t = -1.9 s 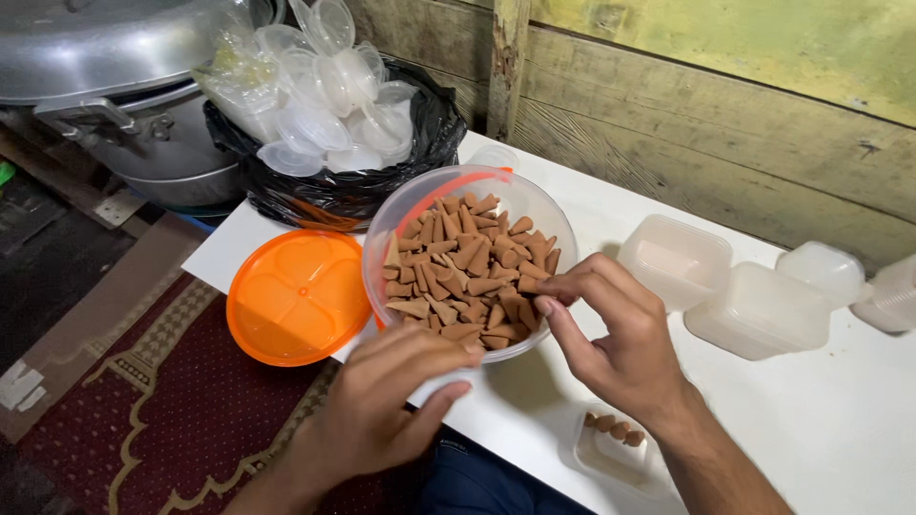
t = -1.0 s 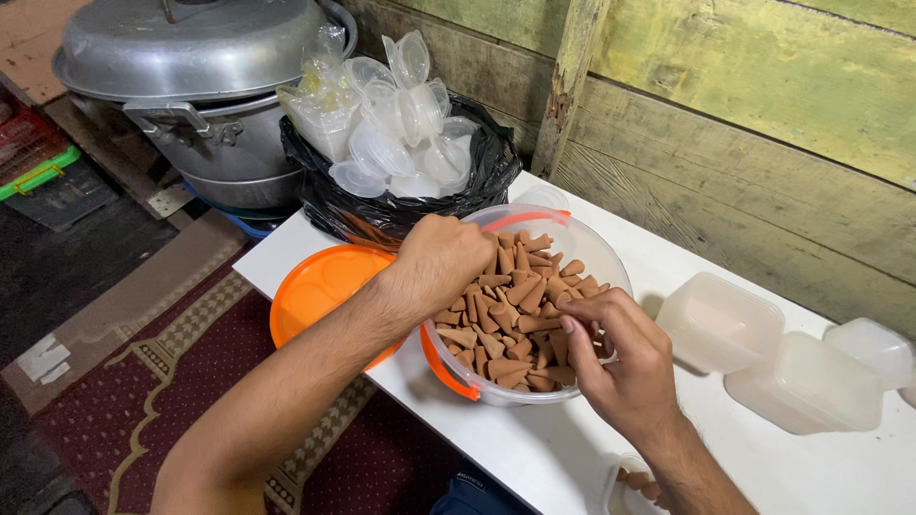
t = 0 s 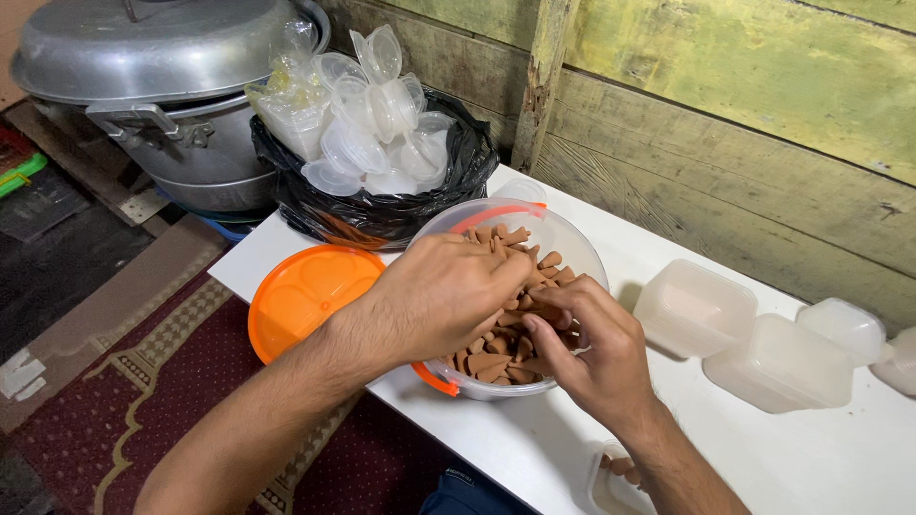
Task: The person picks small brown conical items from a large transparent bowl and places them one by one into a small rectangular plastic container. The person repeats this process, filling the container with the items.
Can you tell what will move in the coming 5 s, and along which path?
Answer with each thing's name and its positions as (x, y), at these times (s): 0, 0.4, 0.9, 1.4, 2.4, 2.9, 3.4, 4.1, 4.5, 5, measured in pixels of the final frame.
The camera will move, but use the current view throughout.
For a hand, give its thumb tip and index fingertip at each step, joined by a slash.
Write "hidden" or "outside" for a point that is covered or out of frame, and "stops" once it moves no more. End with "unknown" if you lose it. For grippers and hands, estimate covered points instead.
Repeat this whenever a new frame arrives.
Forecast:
small brown cone: hidden (520, 312) (527, 310) (671, 384) hidden hidden (603, 471) stops
left hand: (499, 298)/(506, 281) (501, 315)/(515, 292) (510, 336)/(518, 291) (624, 432)/(571, 422) outside/(618, 421) outside/(616, 421) outside/(615, 422) (599, 507)/(617, 419) outside/(615, 420) (560, 477)/(580, 426)
right hand: (528, 318)/(534, 300) (524, 318)/(518, 308) (529, 318)/(526, 315) (696, 401)/(702, 393) (606, 475)/(612, 475) (612, 475)/(610, 466) (626, 475)/(614, 469) (650, 472)/(651, 469) (653, 473)/(655, 455) (618, 322)/(614, 307)

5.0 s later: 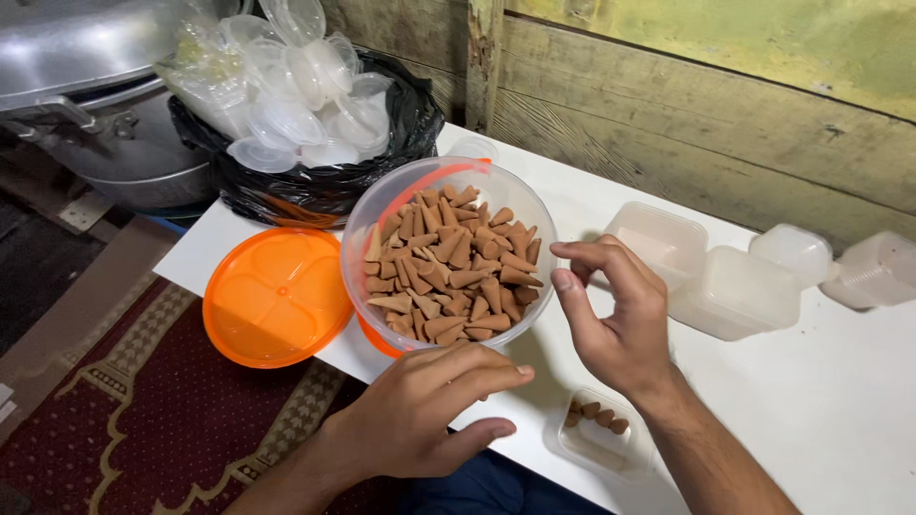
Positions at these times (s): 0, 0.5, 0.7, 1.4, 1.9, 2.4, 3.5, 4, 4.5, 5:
small brown cone: hidden hidden hidden hidden (388, 236) (450, 251) (453, 254) (585, 294) (675, 420) (607, 425)
left hand: (509, 425)/(527, 374) (397, 257)/(406, 249) (381, 240)/(399, 235) (390, 269)/(403, 235) (385, 253)/(380, 222) (446, 259)/(443, 241) (450, 252)/(455, 244) (510, 324)/(508, 277) (589, 496)/(613, 364) (587, 484)/(599, 370)
right hand: (561, 268)/(556, 253) (499, 239)/(489, 218) (499, 241)/(489, 222) (497, 240)/(488, 223) (491, 243)/(485, 228) (468, 270)/(474, 247) (470, 262)/(466, 249) (607, 307)/(610, 295) (692, 430)/(679, 424) (615, 434)/(610, 414)

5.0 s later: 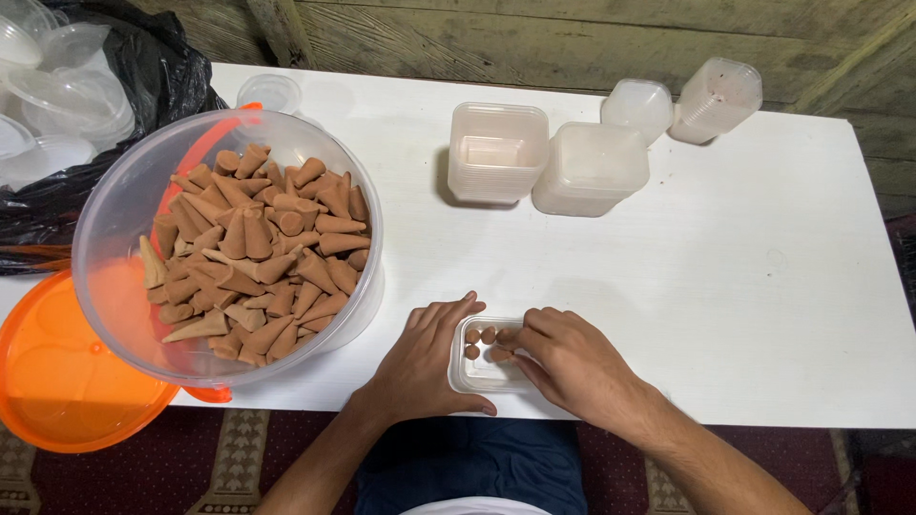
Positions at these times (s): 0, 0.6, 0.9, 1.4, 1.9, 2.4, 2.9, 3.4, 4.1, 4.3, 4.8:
left hand: (495, 417)/(479, 301) (498, 406)/(479, 306) (498, 404)/(479, 310) (498, 403)/(479, 310) (498, 402)/(480, 310) (497, 404)/(480, 309) (497, 401)/(481, 309) (493, 397)/(477, 310) (494, 398)/(478, 311) (494, 401)/(479, 310) (462, 460)/(447, 352)
right hand: (509, 359)/(500, 341) (499, 350)/(494, 345) (499, 350)/(492, 345) (508, 351)/(494, 351) (500, 336)/(494, 333) (498, 336)/(497, 336) (493, 337)/(492, 333) (505, 346)/(495, 346) (503, 349)/(498, 350) (505, 352)/(498, 351) (469, 343)/(466, 326)

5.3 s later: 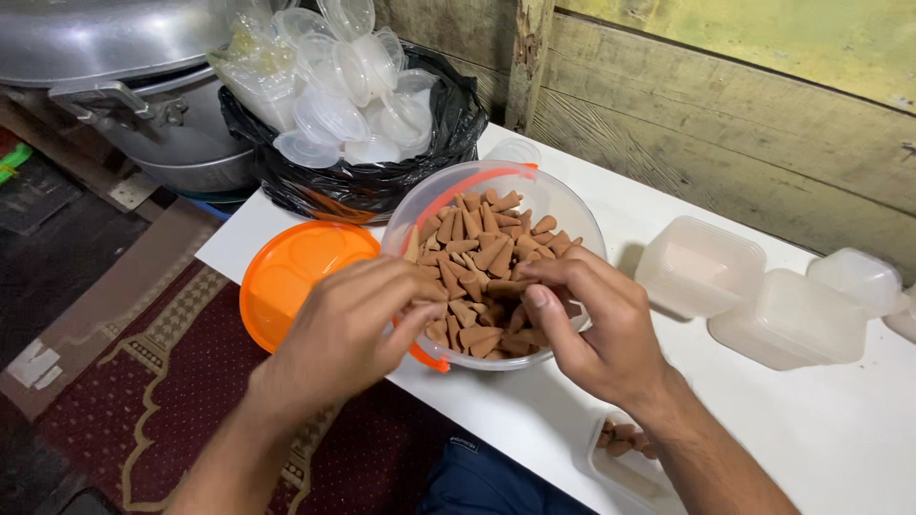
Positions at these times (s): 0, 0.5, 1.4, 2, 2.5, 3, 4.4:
small brown cone: hidden hidden hidden (610, 393) (690, 443) (702, 450) (639, 457)
left hand: (445, 304)/(434, 301) (420, 282)/(427, 252) (413, 272)/(419, 247) (615, 389)/(576, 385) (676, 443)/(651, 431) (643, 497)/(668, 402) (615, 501)/(632, 395)
right hand: (537, 288)/(525, 276) (523, 279)/(505, 266) (525, 277)/(507, 270) (689, 409)/(679, 403) (703, 459)/(710, 447) (716, 465)/(720, 455) (654, 465)/(647, 468)

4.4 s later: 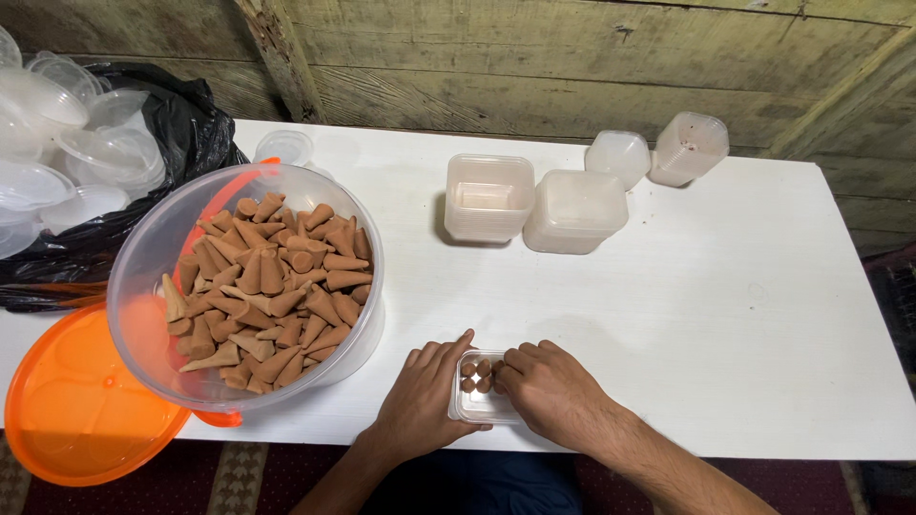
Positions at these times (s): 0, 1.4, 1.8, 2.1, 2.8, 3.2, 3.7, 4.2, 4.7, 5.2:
left hand: (493, 432)/(472, 334) (498, 427)/(472, 333) (498, 427)/(471, 334) (495, 428)/(472, 334) (495, 429)/(471, 334) (471, 471)/(438, 361) (204, 421)/(203, 403) (199, 345)/(169, 302) (219, 335)/(203, 316) (180, 311)/(193, 296)
right hand: (513, 384)/(508, 389) (514, 380)/(504, 386) (507, 383)/(506, 386) (515, 382)/(504, 387) (521, 384)/(505, 388) (489, 373)/(488, 361) (344, 308)/(320, 304) stops

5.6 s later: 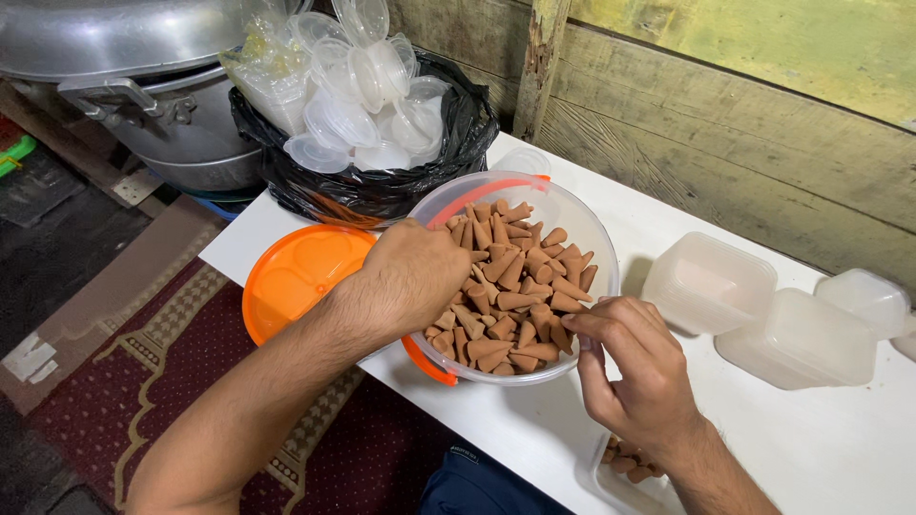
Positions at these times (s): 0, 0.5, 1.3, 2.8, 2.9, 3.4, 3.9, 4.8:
small brown cone: hidden (431, 248) (667, 452) (659, 487) (658, 486) (659, 485) (661, 486) (665, 491)
left hand: (434, 281)/(441, 280) (420, 254)/(412, 240) (655, 442)/(632, 443) outside/(635, 416) outside/(634, 414) outside/(633, 415) outside/(632, 416) outside/(625, 414)
right hand: (590, 334)/(574, 329) (590, 331)/(575, 329) (701, 471)/(714, 449) (667, 489)/(669, 488) (666, 487)/(670, 488) (667, 484)/(672, 489) (665, 485)/(670, 488) (677, 503)/(687, 490)

